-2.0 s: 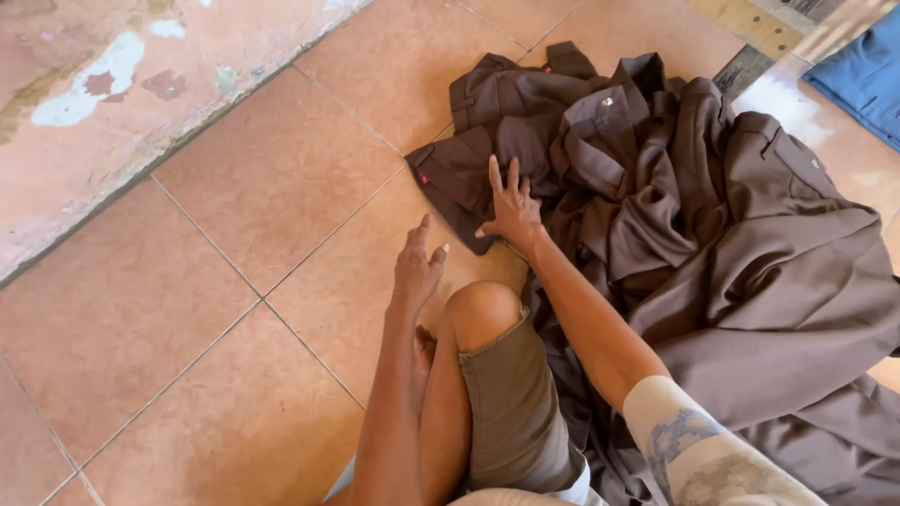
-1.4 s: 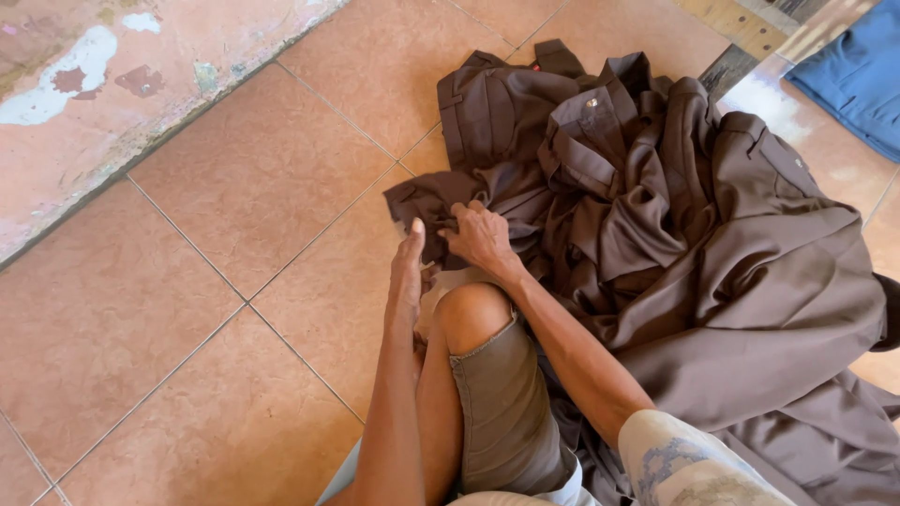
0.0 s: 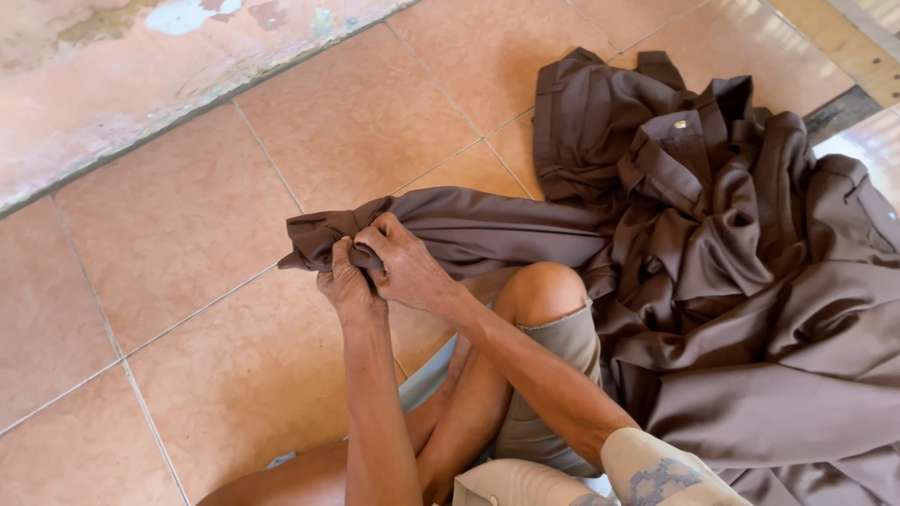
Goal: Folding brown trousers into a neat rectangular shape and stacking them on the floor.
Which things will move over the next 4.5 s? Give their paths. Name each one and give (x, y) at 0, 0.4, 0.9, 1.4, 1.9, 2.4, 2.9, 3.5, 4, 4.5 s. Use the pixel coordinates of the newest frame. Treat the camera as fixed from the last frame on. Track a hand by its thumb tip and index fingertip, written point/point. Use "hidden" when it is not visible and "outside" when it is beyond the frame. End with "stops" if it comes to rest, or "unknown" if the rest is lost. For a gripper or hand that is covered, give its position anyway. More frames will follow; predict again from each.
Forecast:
brown trousers: (471, 229) (430, 284) (400, 295) (280, 343) (313, 339) (287, 342) outside (293, 345) (237, 396) (241, 398)
left hand: (348, 243)/(345, 248) (309, 316)/(307, 323) (294, 325)/(301, 331) (116, 434)/(131, 428) (179, 462)/(189, 463) (225, 421)/(229, 436) (88, 460)/(36, 490) (275, 360)/(229, 351) (153, 465)/(133, 448) (320, 375)/(282, 352)
right hand: (372, 262)/(357, 245) (329, 334)/(314, 323) (386, 356)/(356, 281) (310, 343)/(300, 304) (278, 405)/(255, 358) (327, 337)/(333, 326) outside/(36, 505) (329, 416)/(338, 411) (319, 393)/(334, 372) (362, 337)/(375, 327)

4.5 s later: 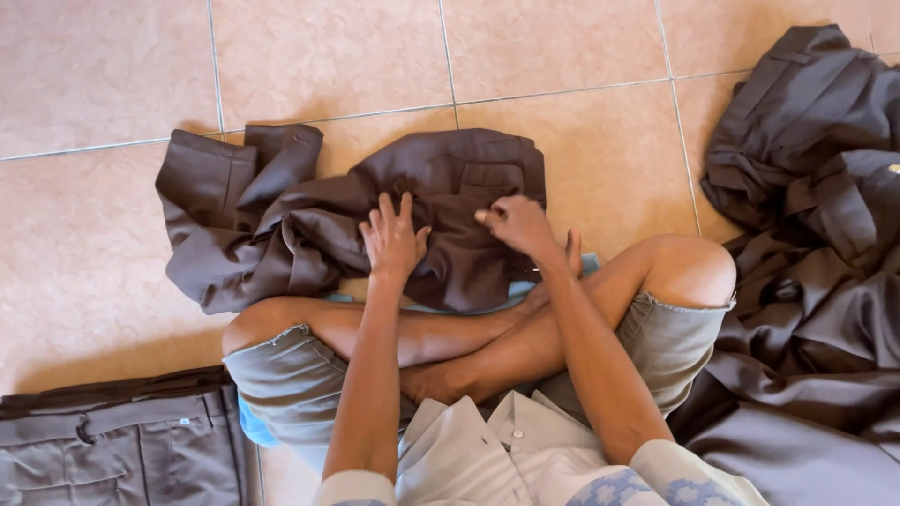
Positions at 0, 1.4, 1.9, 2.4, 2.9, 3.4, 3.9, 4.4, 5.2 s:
brown trousers: (359, 218) (360, 241) (351, 244) (370, 243) (360, 238) (361, 239) (357, 233) (322, 231) (419, 128)
left hand: (428, 233)/(406, 195) (492, 236)/(449, 164) (383, 189)/(383, 186) (308, 190)/(321, 206) (459, 188)/(463, 178) (469, 181)/(464, 165) (483, 187)/(484, 171) (396, 158)/(375, 145) (238, 131)/(225, 125)
right hand: (482, 217)/(493, 214) (489, 204)/(496, 192) (501, 194)/(497, 162) (528, 207)/(537, 213) (507, 244)/(496, 155) (520, 201)/(533, 186) (501, 203)/(495, 181) (469, 254)/(443, 239) (524, 184)/(532, 188)

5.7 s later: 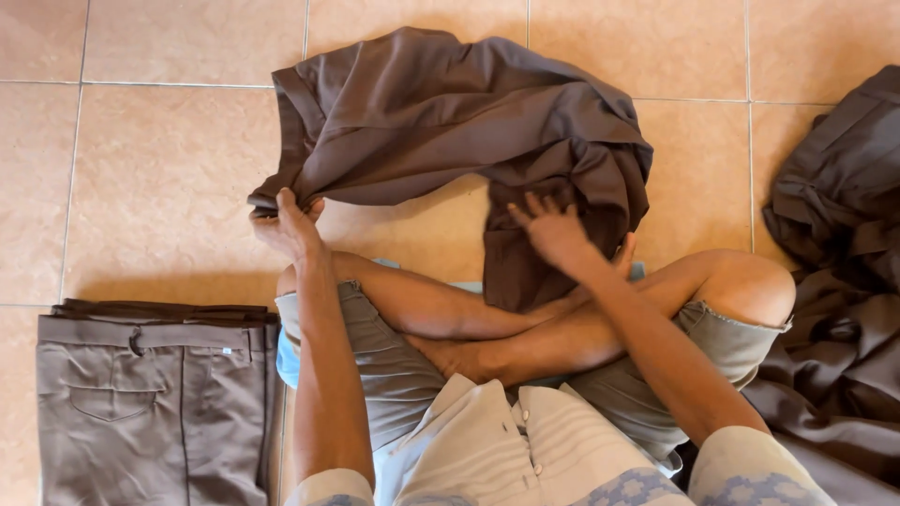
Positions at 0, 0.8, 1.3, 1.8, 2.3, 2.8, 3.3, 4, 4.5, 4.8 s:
brown trousers: (478, 119) (480, 136) (475, 137) (478, 140) (480, 133) (478, 141) (479, 142) (478, 138) (467, 151) (482, 142)
left hand: (282, 190)/(275, 199) (265, 200)/(262, 209) (270, 199)/(268, 208) (264, 188)/(269, 193) (265, 189)/(268, 200) (264, 192)/(270, 186) (262, 186)/(260, 193) (265, 191)/(255, 208) (547, 179)/(509, 120) (528, 154)/(542, 139)
right hand: (530, 229)/(512, 208) (617, 196)/(618, 187) (555, 173)/(549, 168) (537, 200)/(540, 186) (578, 176)/(580, 167) (615, 155)/(598, 140) (561, 170)/(564, 168) (624, 142)/(604, 145) (588, 142)/(574, 143) (582, 142)/(572, 142)

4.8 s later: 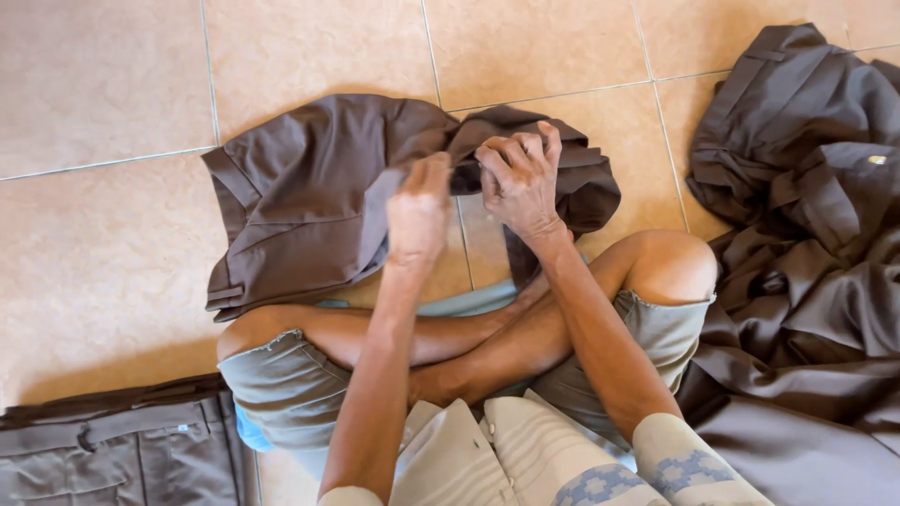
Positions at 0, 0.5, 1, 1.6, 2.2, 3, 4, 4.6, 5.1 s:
brown trousers: (394, 169) (343, 213) (352, 193) (399, 177) (400, 185) (345, 187) (334, 193) (360, 183) (344, 189)
left hand: (442, 174)/(451, 157) (236, 210)/(236, 198) (245, 173)/(242, 162) (318, 264)/(316, 264) (317, 252)/(313, 250) (349, 275)/(344, 253) (362, 296)/(348, 264) (465, 250)/(447, 246) (407, 281)/(391, 271)
right hand: (490, 154)/(480, 156) (461, 243)/(456, 217) (497, 167)/(488, 153) (502, 231)/(482, 199) (548, 186)/(568, 162) (534, 183)/(556, 175) (518, 166)/(531, 160) (590, 115)/(600, 126) (529, 182)/(554, 181)

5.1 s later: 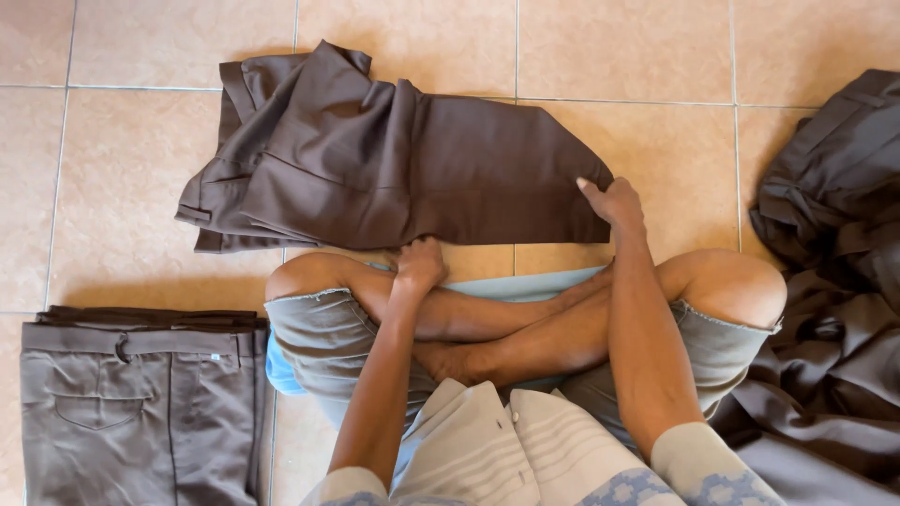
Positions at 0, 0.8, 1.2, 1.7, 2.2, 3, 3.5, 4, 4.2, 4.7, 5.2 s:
brown trousers: (401, 162) (403, 170) (393, 170) (397, 159) (396, 166) (412, 151) (404, 158) (409, 161) (411, 163) (403, 159) (385, 151)
left hand: (444, 263)/(430, 251) (409, 237)/(372, 193) (373, 175)/(371, 175) (369, 127)/(374, 135) (400, 109)/(393, 107) (443, 189)/(416, 154) (418, 157)/(412, 138) (418, 89)/(416, 92) (406, 85)/(405, 88) (444, 125)/(425, 86) (494, 225)/(475, 187)
right hand: (585, 186)/(609, 190) (597, 174)/(613, 184) (602, 178)/(609, 172) (609, 150)/(625, 147) (622, 176)/(628, 178) (635, 134)/(633, 132) (603, 171)/(623, 167) (618, 159)/(628, 152) (615, 158)/(640, 156) (625, 163)/(637, 170) (567, 133)/(578, 128)

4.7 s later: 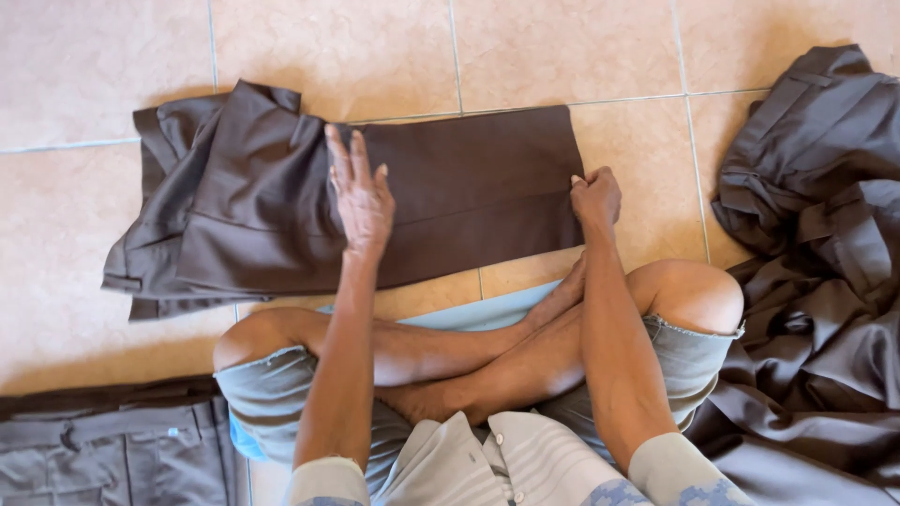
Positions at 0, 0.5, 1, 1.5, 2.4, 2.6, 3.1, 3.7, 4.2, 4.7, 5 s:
brown trousers: (352, 197) (326, 200) (304, 203) (357, 202) (320, 203) (332, 202) (365, 198) (354, 204) (359, 206) (351, 202) (345, 205)
left hand: (382, 170)/(356, 134) (450, 260)/(425, 225) (449, 268)/(445, 274) (440, 255)/(438, 251) (377, 240)/(372, 242) (384, 243)/(382, 242) (384, 242)/(378, 235) (360, 258)/(324, 231) (254, 200)/(251, 205) (212, 233)/(179, 226) (186, 243)/(145, 246)
right hand: (575, 180)/(588, 185) (507, 168)/(519, 160) (478, 206)/(489, 207) (554, 187)/(577, 184) (513, 190)/(513, 181) (520, 191)/(530, 193) (583, 192)/(592, 196) (415, 267)/(431, 218) stops

